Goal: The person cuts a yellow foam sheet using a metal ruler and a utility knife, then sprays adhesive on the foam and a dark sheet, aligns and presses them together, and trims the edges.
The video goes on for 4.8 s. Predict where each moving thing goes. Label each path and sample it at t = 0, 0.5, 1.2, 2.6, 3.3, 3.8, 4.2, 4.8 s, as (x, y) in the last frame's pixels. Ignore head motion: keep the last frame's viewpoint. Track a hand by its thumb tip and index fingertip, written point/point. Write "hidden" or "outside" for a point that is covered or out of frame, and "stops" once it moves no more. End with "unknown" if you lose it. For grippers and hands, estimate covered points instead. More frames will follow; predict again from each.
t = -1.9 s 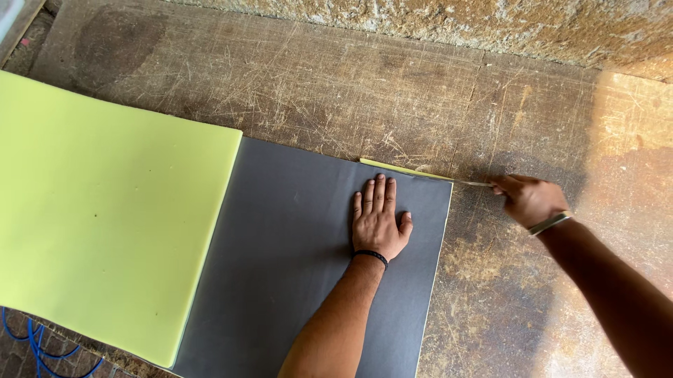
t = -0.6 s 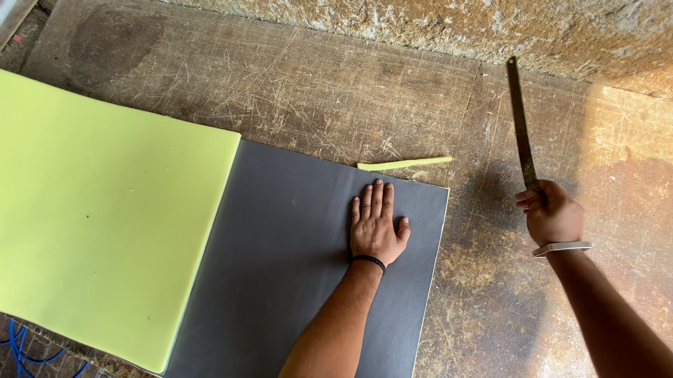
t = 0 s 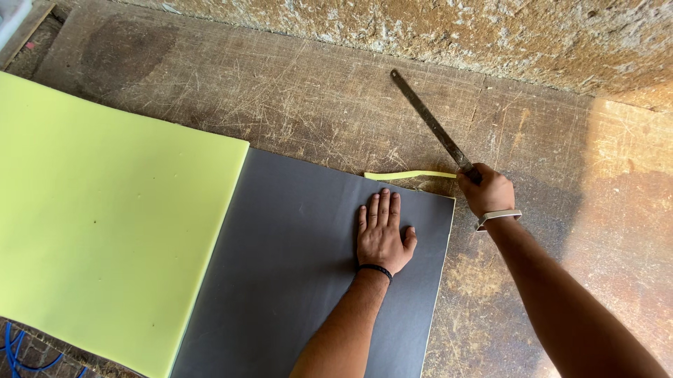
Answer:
long metal blade: (433, 124) (470, 121) hidden (507, 350) outside (512, 367) stops
thin yellow foam strip: (410, 174) (450, 159) outside hidden hidden hidden hidden hidden
yellow foam sheet with dark backing: (216, 260) (216, 260) (216, 260) (168, 268) (157, 365) (199, 358) outside (156, 368)
left hand: (410, 228)/(393, 193) (411, 227)/(395, 193) (420, 376)/(416, 328) (305, 370)/(316, 345) outside outside outside outside
right hand: (459, 176)/(467, 173) (497, 176)/(504, 182) outside outside outside outside outside outside

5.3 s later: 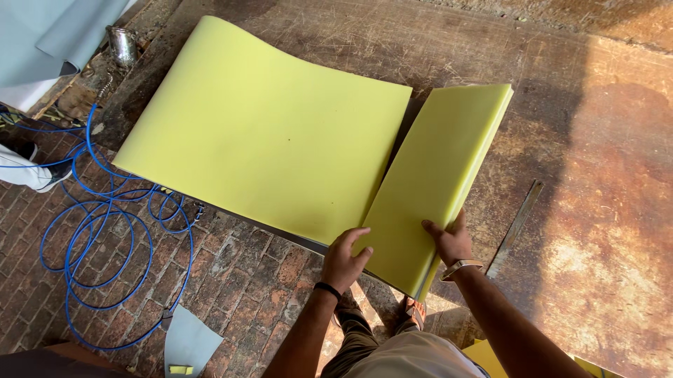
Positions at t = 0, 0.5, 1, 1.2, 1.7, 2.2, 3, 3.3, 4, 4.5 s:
yellow foam sheet with dark backing: (321, 158) (332, 161) (351, 147) stops
metal spray gun with blue hose: (120, 53) (120, 53) (120, 53) (120, 53) (120, 53) (120, 53) (113, 65) (66, 29) (130, 196) outside
left hand: (371, 248)/(367, 233) (397, 284)/(396, 270) (304, 291)/(304, 282) (252, 291)/(255, 284) (183, 258)/(190, 253) (110, 190)/(117, 186) (141, 109)/(142, 112) (102, 86)/(107, 87) (163, 232)/(184, 214) (299, 265)/(323, 255)
right hand: (427, 223)/(446, 209) (469, 261)/(484, 250) (342, 246)/(343, 241) (287, 241)/(289, 237) (207, 196)/(211, 193) (134, 123)/(138, 122) (135, 119)/(142, 120) (141, 138)/(150, 139) (194, 202)/(219, 209) (323, 351)/(355, 356)

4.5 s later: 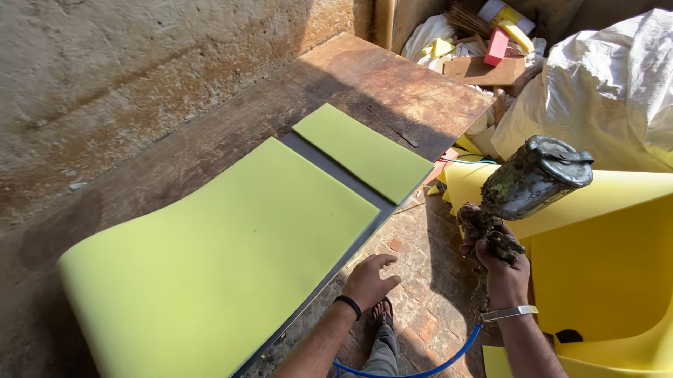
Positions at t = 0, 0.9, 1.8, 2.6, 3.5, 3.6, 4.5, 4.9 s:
yellow foam sheet with dark backing: (247, 236) (247, 236) (267, 256) (263, 263) (265, 278) (264, 278) (262, 281) (260, 282)
metal spray gun with blue hose: (517, 194) (490, 77) (395, 79) (342, 107) (362, 85) (361, 83) (366, 96) (364, 88)
left hand: (398, 281)/(393, 260) (420, 211)/(405, 182) (380, 202)/(370, 198) (375, 181)/(345, 181) (374, 188)/(357, 188) (373, 190)/(357, 188) stops
right hand: (479, 242)/(483, 222) (479, 126)/(474, 119) (401, 115)/(391, 112) (358, 139)/(345, 138) (374, 115)/(368, 116) (373, 114)/(367, 114) (382, 126)/(372, 125) (376, 119)/(367, 115)

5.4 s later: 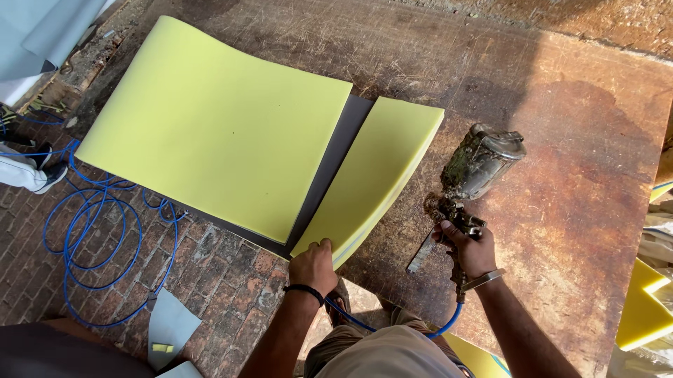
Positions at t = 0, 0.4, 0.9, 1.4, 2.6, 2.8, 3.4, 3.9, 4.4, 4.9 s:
yellow foam sheet with dark backing: (261, 142) (263, 143) (257, 145) (253, 136) (262, 130) (266, 129) (268, 130) (261, 128) (267, 153) (267, 153)
metal spray gun with blue hose: (471, 185) (445, 201) (457, 209) (452, 209) (419, 232) (413, 236) (431, 242) (444, 231) (381, 180) (211, 142)
left hand: (324, 271)/(323, 246) (348, 248)/(333, 222) (336, 243)/(339, 228) (324, 234)/(323, 230) (336, 235)/(336, 226) (338, 235)/(339, 228) (340, 235)/(341, 227) (339, 246)/(342, 227) (306, 244)/(302, 227) (187, 226)/(187, 209)
right hand: (446, 223)/(443, 220) (424, 240)/(424, 236) (428, 247)/(437, 240) (427, 250)/(452, 234) (394, 273)/(398, 273) (387, 279)/(392, 276) (401, 282)/(410, 272) (412, 268)/(430, 250) (362, 223)/(365, 211) (217, 188)/(227, 168)

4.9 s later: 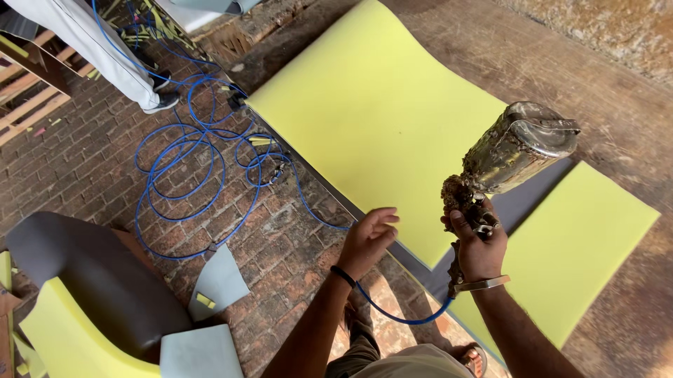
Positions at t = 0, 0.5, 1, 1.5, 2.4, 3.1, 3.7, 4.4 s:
yellow foam sheet with dark backing: (436, 173) (436, 173) (436, 173) (436, 173) (436, 173) (436, 173) (450, 165) (409, 161)
metal spray gun with blue hose: (503, 170) (355, 100) (261, 23) (273, 35) (276, 18) stops
left hand: (396, 230)/(395, 209) (301, 157)/(303, 142) (233, 67)/(238, 66) (249, 62)/(252, 65) (273, 55)/(274, 37) (376, 167)/(391, 163) (495, 274)/(485, 262) (441, 188)/(444, 183)
right hand: (457, 211)/(470, 194) (295, 146)/(334, 119) (255, 92)/(263, 87) (250, 78)/(261, 79) (276, 128)/(288, 135) (334, 256)/(352, 260) (429, 348)/(438, 355) (450, 323)/(491, 296)

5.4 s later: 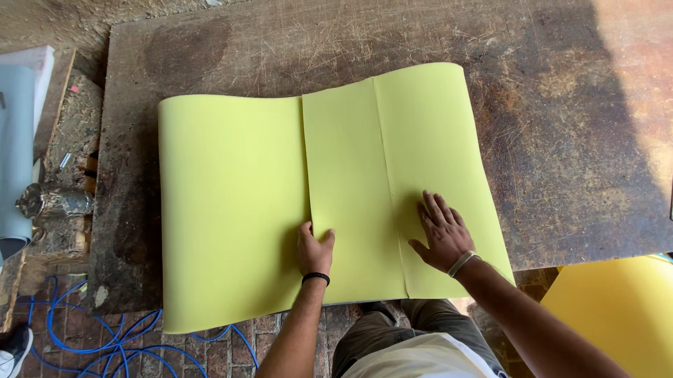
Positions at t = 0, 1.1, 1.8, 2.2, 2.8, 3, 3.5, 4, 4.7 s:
yellow foam sheet with dark backing: (331, 194) (330, 179) stops
left hand: (331, 230)/(312, 223) (387, 158)/(375, 131) (385, 158)/(372, 131) (381, 153)/(370, 130) (383, 291)/(373, 251) (382, 286)/(374, 250) (384, 284)/(382, 265) (387, 275)/(385, 272) (392, 244)/(380, 211)
right hand: (411, 242)/(421, 203) (397, 144)/(414, 103) (382, 103)/(402, 69) (416, 185)/(425, 154) (401, 257)/(409, 220) (403, 269)/(407, 234) (400, 284)/(403, 267) (395, 279)/(397, 275) (395, 251)/(407, 212)

